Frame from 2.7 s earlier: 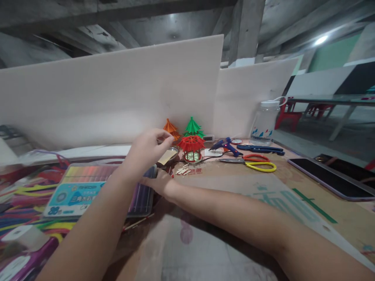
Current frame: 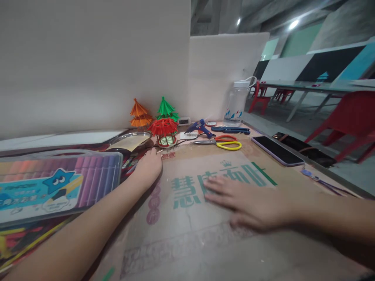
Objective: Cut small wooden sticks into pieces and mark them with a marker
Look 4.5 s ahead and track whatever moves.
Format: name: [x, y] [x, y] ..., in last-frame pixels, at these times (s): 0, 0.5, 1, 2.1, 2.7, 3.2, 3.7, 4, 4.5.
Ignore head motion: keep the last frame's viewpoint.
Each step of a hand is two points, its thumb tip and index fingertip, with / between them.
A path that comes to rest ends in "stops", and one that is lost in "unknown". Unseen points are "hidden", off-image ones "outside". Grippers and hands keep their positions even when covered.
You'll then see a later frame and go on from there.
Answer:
brown marker: hidden hidden hidden hidden [174, 154] [184, 155] [180, 161] [205, 150] [207, 147]
left hand: [156, 158]/[158, 157] [156, 158]/[159, 157] [150, 159]/[149, 161] unknown
right hand: [231, 217]/[207, 193] [268, 259]/[235, 239] [191, 166]/[201, 172] [189, 170]/[199, 174] [186, 166]/[185, 158] [191, 145]/[188, 147] [184, 168]/[180, 170] [183, 159]/[185, 164] [190, 148]/[189, 149]

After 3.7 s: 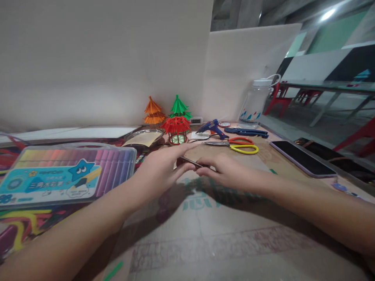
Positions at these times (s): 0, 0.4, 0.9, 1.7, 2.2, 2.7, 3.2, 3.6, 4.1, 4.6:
brown marker: [193, 163] [220, 154] [221, 151] [211, 168] [215, 170] [217, 168] [215, 163] stops
short wooden stick piece: [177, 168] [177, 168] [177, 168] [187, 171] [195, 174] [197, 174] [197, 174] [197, 174] [198, 176] [198, 178]
left hand: [190, 162]/[195, 143] [197, 173]/[196, 174] [159, 160]/[158, 161] [202, 175]/[196, 178] [192, 181]/[193, 181] [195, 183]/[198, 181] [195, 185]/[198, 184] [195, 185]/[197, 184] [195, 181]/[197, 177] [195, 180]/[200, 172]
right hand: [197, 171]/[192, 173] [198, 162]/[198, 167] [204, 150]/[202, 151] [201, 172]/[199, 171] [199, 172]/[200, 173] [202, 167]/[200, 169] [201, 164]/[207, 164] [200, 164]/[207, 164] [200, 168]/[207, 167] [200, 169]/[207, 168]

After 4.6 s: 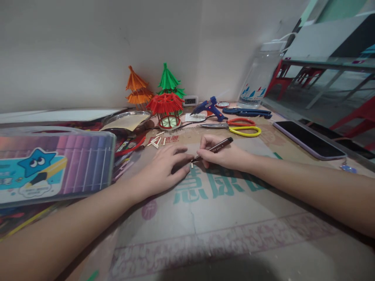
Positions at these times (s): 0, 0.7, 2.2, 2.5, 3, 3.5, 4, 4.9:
left hand: [189, 168]/[195, 158] [189, 168]/[194, 159] [191, 169]/[190, 163] [191, 169]/[189, 162] [192, 169]/[189, 163] [191, 170]/[192, 161] [188, 167]/[193, 160] [186, 167]/[192, 164]

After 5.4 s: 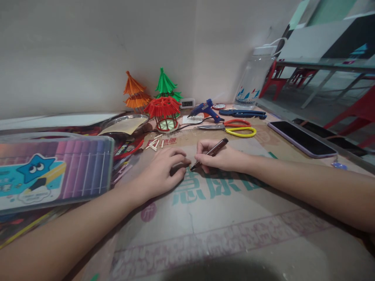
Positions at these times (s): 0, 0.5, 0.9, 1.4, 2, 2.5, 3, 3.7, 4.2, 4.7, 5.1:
left hand: [184, 169]/[189, 165] [184, 169]/[189, 166] [184, 169]/[190, 165] [186, 173]/[189, 173] [187, 173]/[190, 174] [187, 174]/[192, 174] stops
right hand: [192, 160]/[200, 159] [192, 158]/[201, 159] [191, 159]/[200, 158] [191, 159]/[201, 157] [192, 151]/[199, 153] [193, 149]/[201, 152] [193, 152]/[201, 153] [194, 150]/[201, 153] [193, 149]/[200, 152] [192, 153]/[201, 154] [192, 156]/[201, 156]

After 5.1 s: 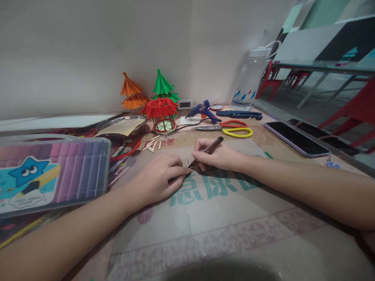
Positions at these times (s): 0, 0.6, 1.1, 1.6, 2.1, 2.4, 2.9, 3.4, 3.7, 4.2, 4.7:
right hand: [189, 157]/[198, 157] [189, 150]/[196, 152] stops

